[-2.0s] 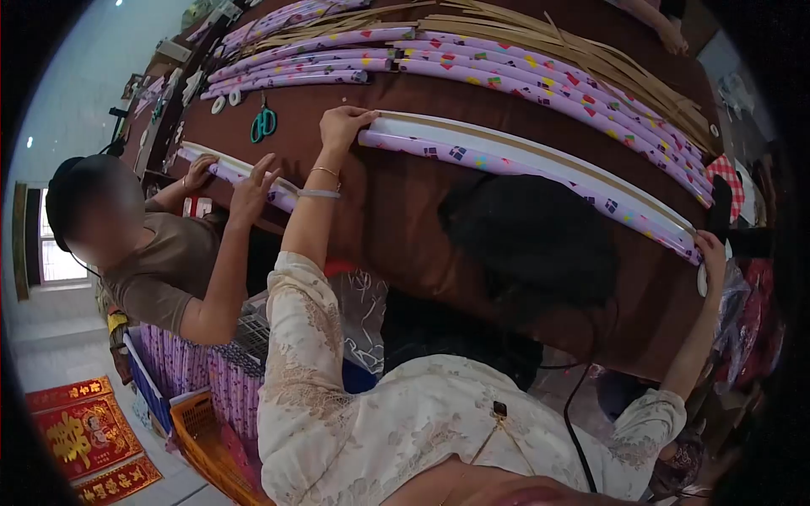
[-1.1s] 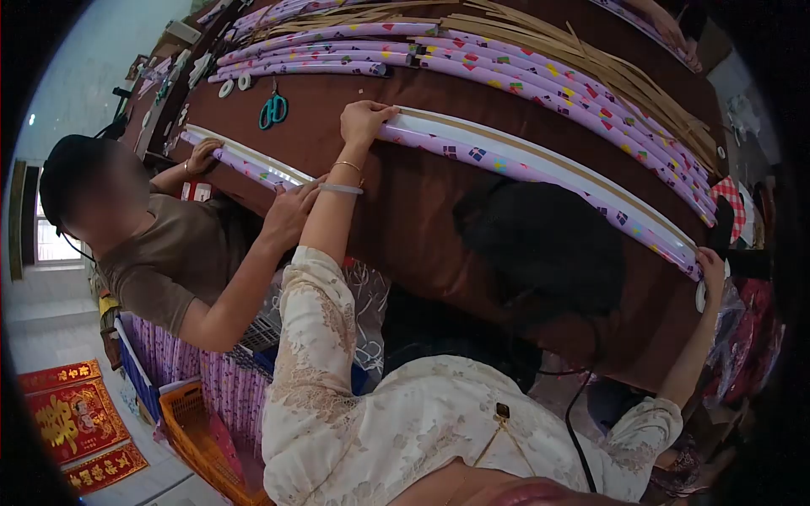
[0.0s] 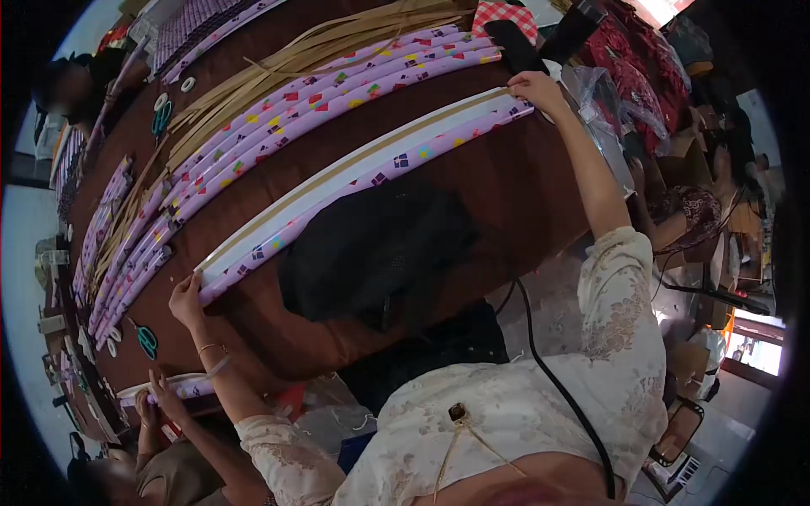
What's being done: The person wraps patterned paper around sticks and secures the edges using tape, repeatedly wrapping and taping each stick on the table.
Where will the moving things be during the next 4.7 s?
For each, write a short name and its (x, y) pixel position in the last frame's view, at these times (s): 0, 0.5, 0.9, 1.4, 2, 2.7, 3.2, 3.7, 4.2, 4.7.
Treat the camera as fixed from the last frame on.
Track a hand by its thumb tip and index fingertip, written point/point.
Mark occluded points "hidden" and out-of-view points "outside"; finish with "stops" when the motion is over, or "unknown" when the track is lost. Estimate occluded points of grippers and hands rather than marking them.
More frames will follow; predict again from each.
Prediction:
white tissue: hidden (551, 70) (551, 70) (551, 70) (551, 70) (560, 54) (722, 266) (635, 391) (599, 406) (563, 457)
right hand: (512, 91)/(511, 85) (512, 86)/(512, 81) (511, 86)/(510, 81) (511, 85)/(511, 81) (475, 98)/(471, 96) (569, 56)/(572, 58) (715, 235)/(706, 193) (693, 429)/(715, 404) (673, 441)/(698, 422) (669, 433)/(702, 414)

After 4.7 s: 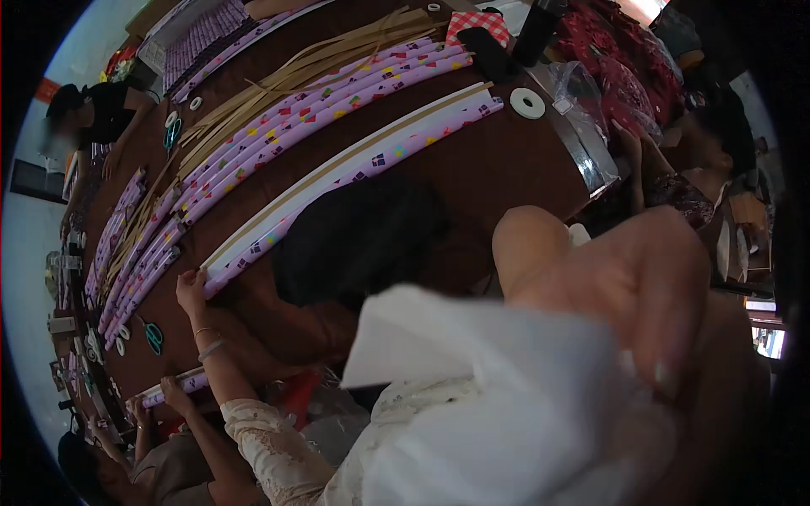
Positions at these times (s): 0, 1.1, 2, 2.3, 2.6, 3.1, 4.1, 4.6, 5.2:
white tissue: (506, 398) (517, 106) (512, 53) (510, 60) stops
right hand: (632, 359)/(665, 316) (542, 108)/(541, 82) (512, 56)/(515, 55) (499, 58)/(516, 62) (500, 56)/(518, 59) (315, 165)/(314, 166) (292, 179)/(296, 185) (377, 130)/(378, 136) (470, 86)/(470, 87)

